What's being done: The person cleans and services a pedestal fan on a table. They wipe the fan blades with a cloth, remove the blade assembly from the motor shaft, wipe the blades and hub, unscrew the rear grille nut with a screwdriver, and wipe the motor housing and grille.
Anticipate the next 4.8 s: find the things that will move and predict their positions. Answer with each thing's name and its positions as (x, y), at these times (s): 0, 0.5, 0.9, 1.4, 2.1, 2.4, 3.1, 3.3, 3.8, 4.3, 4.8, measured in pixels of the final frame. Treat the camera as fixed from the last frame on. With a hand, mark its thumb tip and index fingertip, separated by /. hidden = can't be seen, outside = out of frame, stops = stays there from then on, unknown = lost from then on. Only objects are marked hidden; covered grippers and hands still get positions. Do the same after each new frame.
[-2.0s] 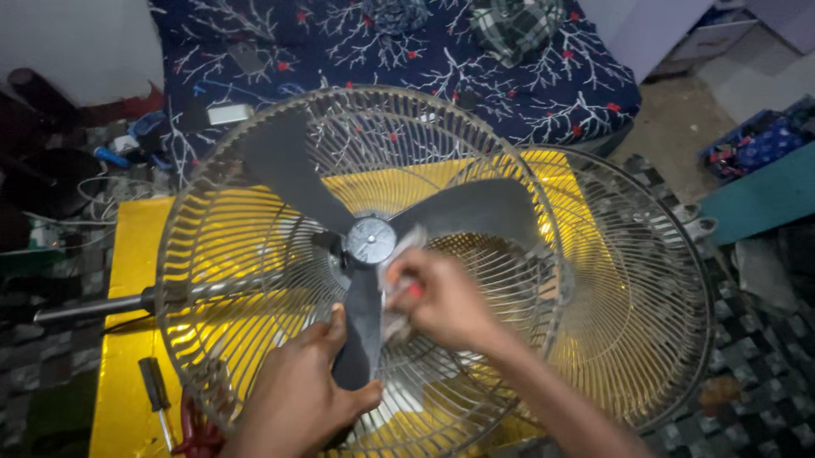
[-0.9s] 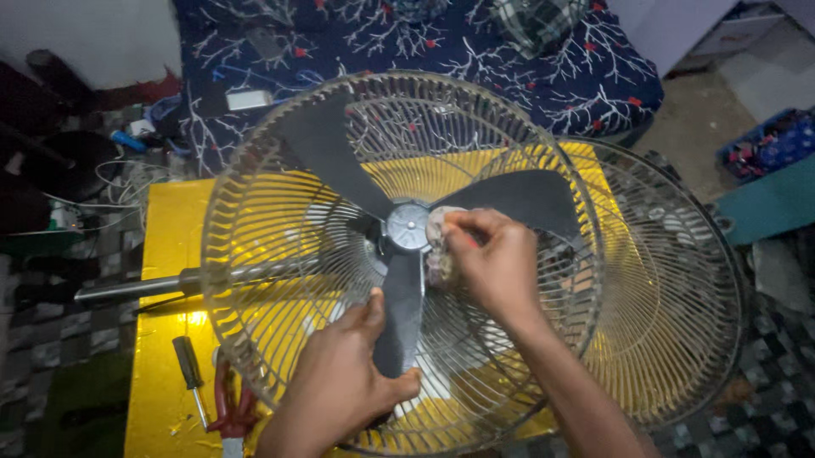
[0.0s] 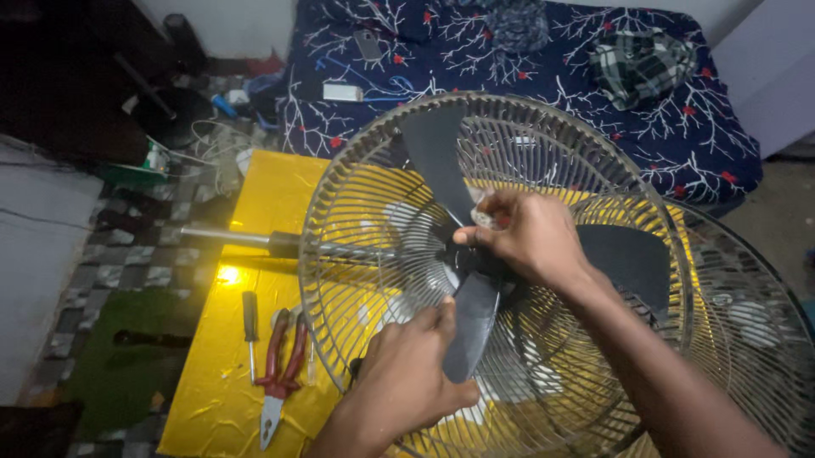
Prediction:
black three-blade fan propeller: (474, 252) (468, 260) (470, 260) (468, 266) (491, 260) (485, 253) (490, 266) (491, 267) (503, 270) (489, 263) (489, 260)
crumpled multicoloured cleaning cloth: (484, 211) (460, 223) (451, 243) (499, 253) (568, 267) (476, 288) (458, 239) (454, 247) (494, 281) (595, 299) (585, 279)
left hand: (475, 392)/(442, 299) (478, 392)/(442, 300) (485, 392)/(448, 298) (479, 387)/(444, 309) (490, 392)/(444, 303) (461, 316)/(454, 294) (454, 238)/(455, 226) (449, 241)/(466, 236) (480, 300)/(489, 276) (428, 350)/(420, 288) (448, 355)/(429, 301)
right hand: (460, 242)/(490, 213) (469, 268)/(458, 241) (474, 300)/(459, 282) (429, 282)/(462, 277) (585, 228)/(571, 253) (533, 298)/(504, 266) (513, 295)/(504, 245) (509, 292)/(503, 243) (506, 333)/(518, 274) (585, 354)/(607, 295) (595, 345)/(596, 282)

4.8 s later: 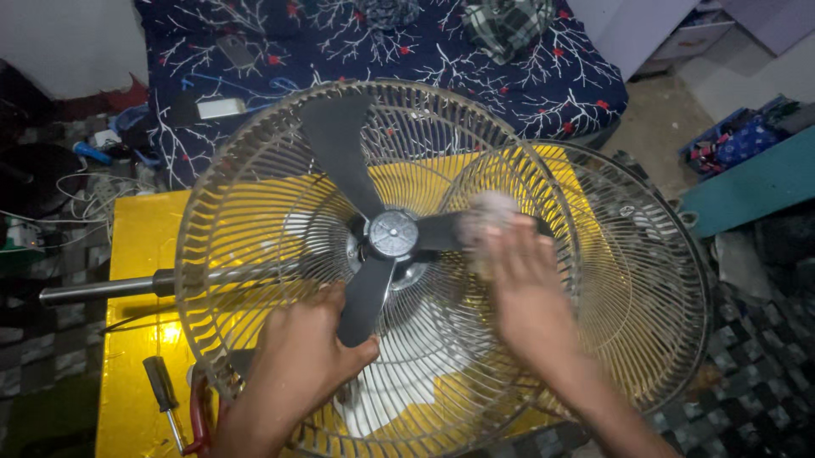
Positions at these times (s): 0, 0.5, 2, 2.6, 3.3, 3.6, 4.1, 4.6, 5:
black three-blade fan propeller: (392, 234) (389, 234) (363, 250) (438, 204) (395, 237) (362, 266) (361, 287) (355, 303) (371, 300)
crumpled multicoloured cleaning cloth: (490, 226) (506, 318) (400, 245) (468, 243) (520, 150) (452, 192) (455, 166) (475, 151) (421, 220)
left hand: (373, 342)/(344, 293) (394, 306)/(323, 224) (362, 285)/(402, 274) (405, 289)/(399, 249) (374, 246)/(397, 248) (345, 275)/(393, 268) (343, 297)/(374, 277) (346, 313)/(369, 305) (363, 310)/(381, 291)
right hand: (514, 285)/(500, 226) (510, 349)/(514, 313) (384, 254)/(398, 210) (503, 144)/(466, 147) (542, 180)/(538, 154) (482, 204)/(460, 175) (476, 175)/(464, 145) (456, 133)/(468, 131) (421, 223)/(405, 201)

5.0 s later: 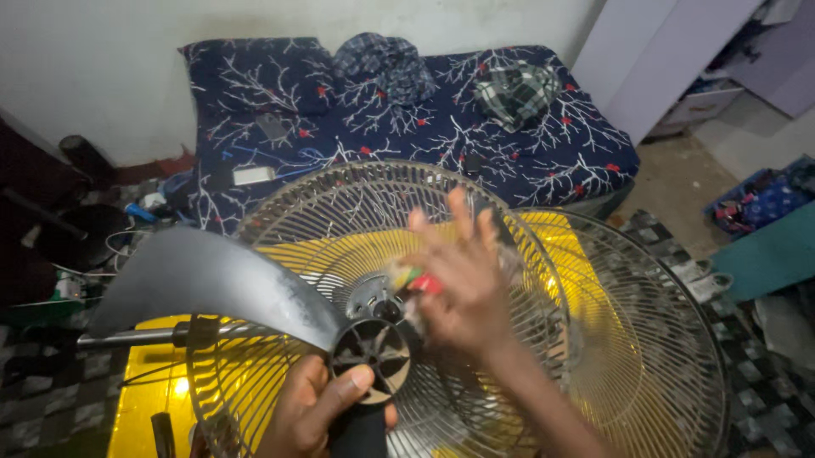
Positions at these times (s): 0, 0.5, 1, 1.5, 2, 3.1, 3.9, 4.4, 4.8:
black three-blade fan propeller: (371, 360) (362, 352) (340, 320) (365, 317) (335, 289) (293, 277) (234, 216) (236, 219) (274, 228)
crumpled multicoloured cleaning cloth: (420, 281) (467, 206) (379, 305) (374, 304) (466, 303) (420, 340) (433, 313) (352, 373) (429, 348)
left hand: (361, 370)/(382, 351) (350, 359)/(375, 365) (318, 323)/(358, 313) (353, 334)/(372, 301) (340, 304)/(364, 282) (276, 280)/(329, 261) (247, 281)/(309, 255) (239, 280)/(315, 247) (263, 290)/(350, 259)
right hand: (420, 284)/(406, 263) (479, 194)/(474, 179) (408, 360)/(385, 311) (389, 320)/(399, 294) (463, 291)/(468, 256) (422, 366)/(432, 335) (447, 334)/(435, 306) (374, 434)/(356, 397) (441, 330)/(447, 291)

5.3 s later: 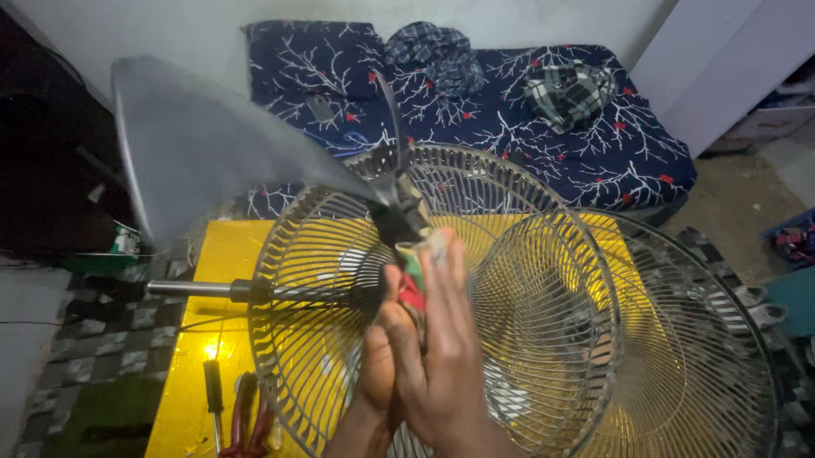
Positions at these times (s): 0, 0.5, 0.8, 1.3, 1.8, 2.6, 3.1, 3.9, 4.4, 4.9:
black three-blade fan propeller: (401, 210) (379, 285) (425, 275) (407, 248) (359, 252) (392, 214) (302, 215) (316, 258) (418, 277) (416, 346)
crumpled multicoloured cleaning cloth: (413, 280) (448, 326) (507, 289) (441, 284) (429, 389) (398, 276) (433, 315) (530, 317) (460, 348) (449, 362)
left hand: (383, 278)/(439, 254) (290, 272)/(388, 262) (311, 325)/(405, 276) (381, 291)/(432, 268) (304, 269)/(394, 243) (350, 264)/(440, 246) (305, 257)/(369, 228) (299, 311)/(364, 268) (404, 334)/(454, 293) (391, 329)/(444, 314)
right hand: (398, 314)/(431, 258) (435, 354)/(438, 293) (479, 304)/(473, 257) (435, 338)/(471, 251) (466, 433)/(428, 402) (412, 302)/(397, 272) (436, 339)/(441, 325) (549, 284)/(541, 290) (465, 367)/(476, 317) (418, 393)/(456, 357)

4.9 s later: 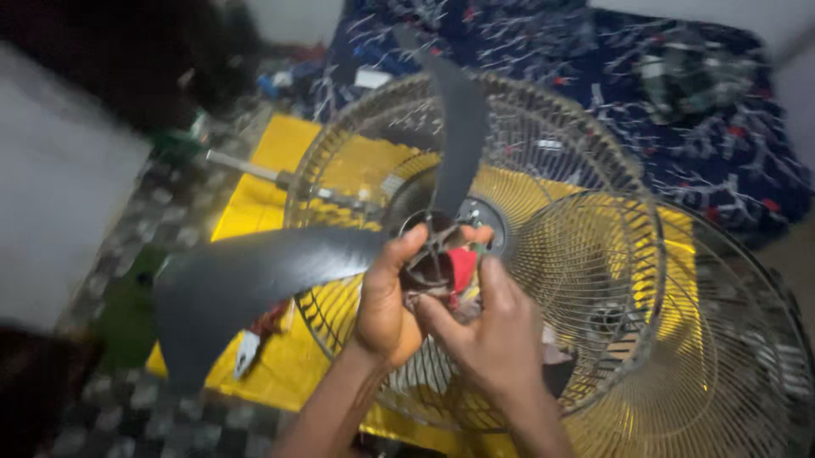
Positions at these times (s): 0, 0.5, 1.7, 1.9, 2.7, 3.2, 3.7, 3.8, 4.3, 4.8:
black three-blade fan propeller: (430, 249) (376, 181) (427, 192) (396, 187) (358, 187) (394, 168) (385, 146) (385, 140) (438, 198) (433, 226)
crumpled multicoloured cleaning cloth: (458, 277) (415, 262) (502, 180) (539, 226) (401, 247) (425, 226) (413, 313) (426, 331) (517, 202) (673, 202)
left hand: (411, 224)/(466, 229) (341, 169)/(385, 140) (377, 219)/(435, 157) (328, 155)/(416, 136) (306, 155)/(373, 172) (351, 141)/(412, 152) (343, 110)/(375, 128) (349, 96)/(377, 125) (428, 162)/(448, 170) (442, 211)/(451, 206)
right hand: (420, 296)/(467, 276) (411, 240)/(392, 251) (529, 107)/(547, 85) (598, 162)/(610, 145) (411, 280)/(397, 250) (407, 237)/(435, 209) (409, 336)/(429, 314) (420, 356)/(439, 342) (501, 222)/(507, 188) (678, 192)/(682, 158)

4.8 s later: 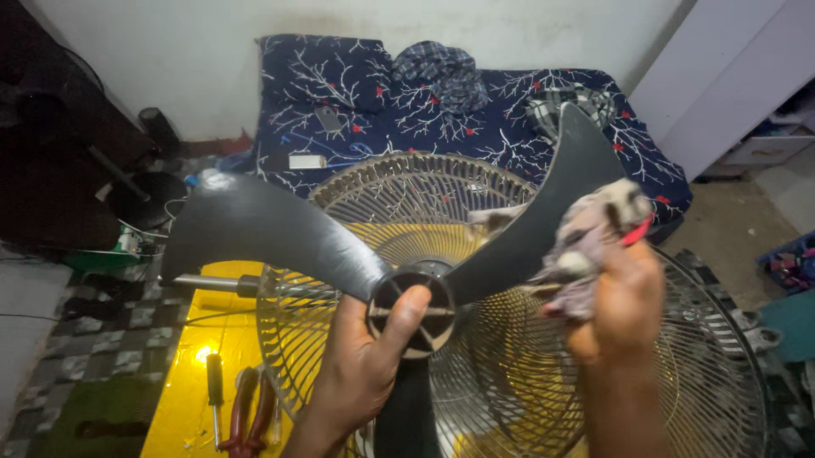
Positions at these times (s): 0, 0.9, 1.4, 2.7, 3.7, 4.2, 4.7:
black three-blade fan propeller: (411, 312) (402, 331) (401, 333) (409, 330) (418, 343) (394, 334) (456, 318)
crumpled multicoloured cleaning cloth: (596, 244) (511, 254) (624, 224) (585, 252) (557, 259) (637, 243) (493, 250)
left hand: (417, 298)/(422, 288) (412, 316)/(406, 304) (412, 318)/(397, 316) (420, 344)/(396, 304) (440, 360)/(415, 323) (407, 341)/(379, 327) (484, 383)/(439, 336)
right hand: (597, 236)/(591, 208) (505, 261)/(499, 238) (650, 191)/(638, 182) (617, 233)/(567, 225) (544, 263)/(574, 222) (650, 213)/(679, 192) (457, 272)/(470, 224)

